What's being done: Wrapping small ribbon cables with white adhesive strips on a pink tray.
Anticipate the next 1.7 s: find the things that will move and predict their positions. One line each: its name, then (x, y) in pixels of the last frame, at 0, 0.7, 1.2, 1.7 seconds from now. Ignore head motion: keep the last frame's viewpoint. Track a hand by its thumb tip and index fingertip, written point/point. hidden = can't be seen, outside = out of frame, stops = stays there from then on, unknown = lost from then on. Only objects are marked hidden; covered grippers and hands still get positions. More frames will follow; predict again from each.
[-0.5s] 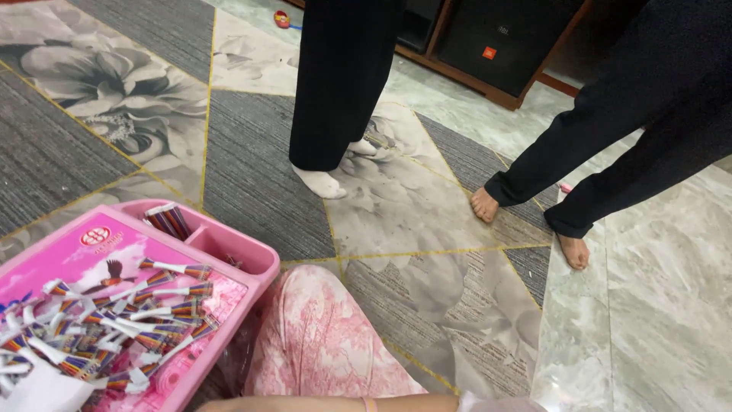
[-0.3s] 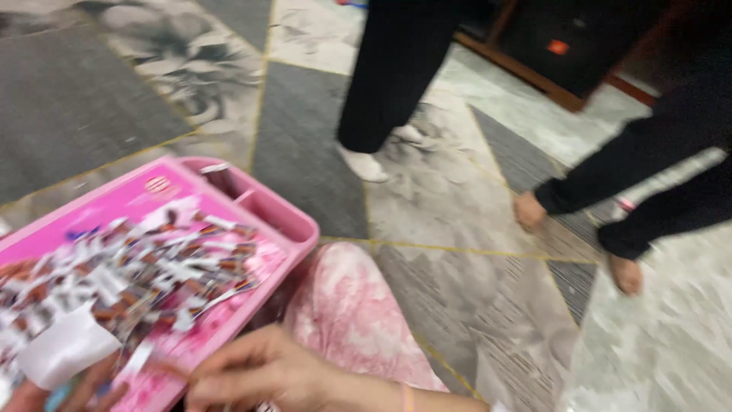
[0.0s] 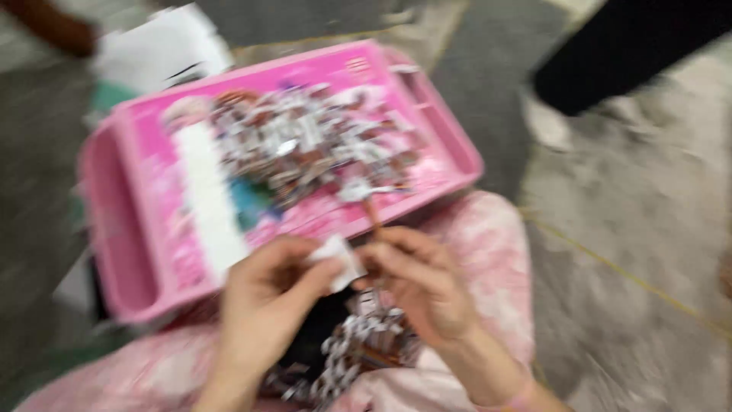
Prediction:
white adhesive strip: (339, 262) (369, 276) (388, 249) (375, 246)
multicolored ribbon cable with white connector: (375, 224) (385, 237) (390, 233) (378, 239)
left hand: (330, 274)/(325, 256) (353, 277)/(356, 269) (391, 248)/(383, 250) (391, 241)/(370, 229)
right hand: (388, 257)/(373, 239) (396, 257)/(384, 244) (409, 258)/(393, 240) (398, 266)/(393, 252)

